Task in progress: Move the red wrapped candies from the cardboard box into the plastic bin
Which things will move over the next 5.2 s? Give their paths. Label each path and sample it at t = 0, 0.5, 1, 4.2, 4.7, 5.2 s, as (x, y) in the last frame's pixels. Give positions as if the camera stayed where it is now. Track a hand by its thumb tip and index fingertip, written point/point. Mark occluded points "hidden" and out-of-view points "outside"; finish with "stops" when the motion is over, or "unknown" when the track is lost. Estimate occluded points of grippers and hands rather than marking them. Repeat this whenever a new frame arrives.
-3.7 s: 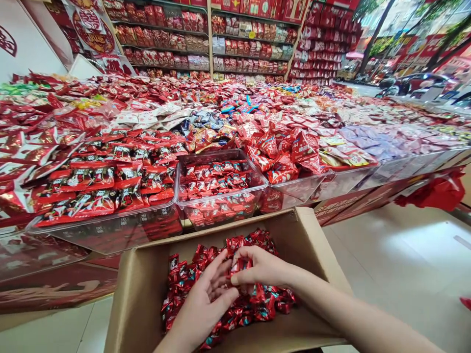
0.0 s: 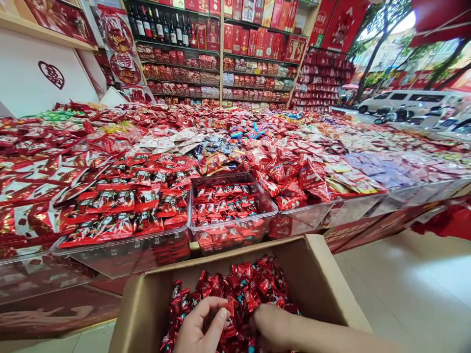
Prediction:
left hand: (229, 308)/(232, 307) (237, 311)/(233, 293) (233, 305)/(233, 290) unknown
right hand: (257, 345)/(254, 348) (246, 305)/(247, 310) (245, 311)/(235, 307) (271, 323)/(256, 291) (265, 315)/(260, 312) (260, 304)/(254, 300)

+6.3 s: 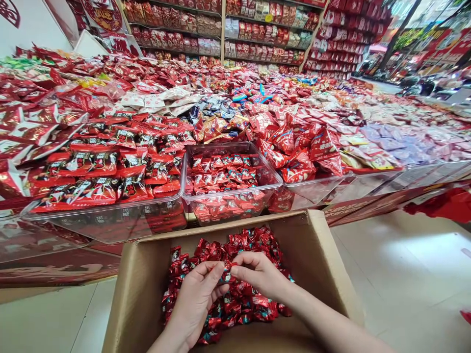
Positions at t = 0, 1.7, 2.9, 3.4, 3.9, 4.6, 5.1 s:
red wrapped candy: (227, 274) (225, 232) hidden hidden hidden hidden hidden
right hand: (231, 271)/(233, 276) (249, 243)/(236, 234) (239, 148)/(239, 153) (258, 279)/(250, 263) (256, 261)/(247, 256) (260, 266)/(253, 264) (239, 276)/(234, 258)

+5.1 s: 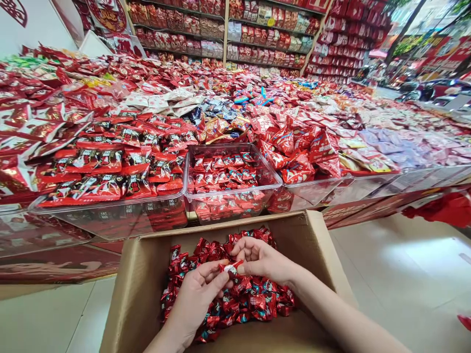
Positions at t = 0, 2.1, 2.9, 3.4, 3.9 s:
right hand: (238, 274)/(234, 257) (206, 172)/(210, 167) (231, 290)/(224, 292) (224, 292)/(216, 274) (221, 296)/(217, 250)

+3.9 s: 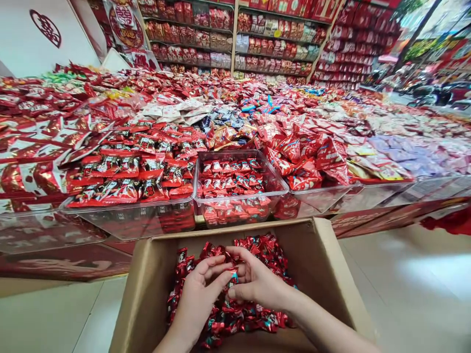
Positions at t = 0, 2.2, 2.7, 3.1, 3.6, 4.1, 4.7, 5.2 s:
right hand: (228, 298)/(224, 253) (248, 177)/(249, 181) (247, 252)/(246, 262) (267, 300)/(260, 295) (246, 296)/(249, 280) (243, 294)/(243, 284) (274, 170)/(266, 173) (278, 184)/(274, 193)

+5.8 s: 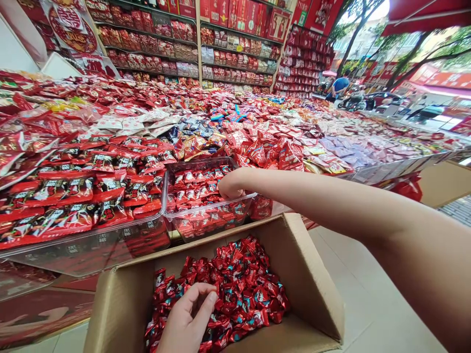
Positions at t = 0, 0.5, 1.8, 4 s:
left hand: (218, 292)/(217, 292) (210, 227)/(216, 217) (239, 211)/(236, 214) (211, 193)/(213, 198)

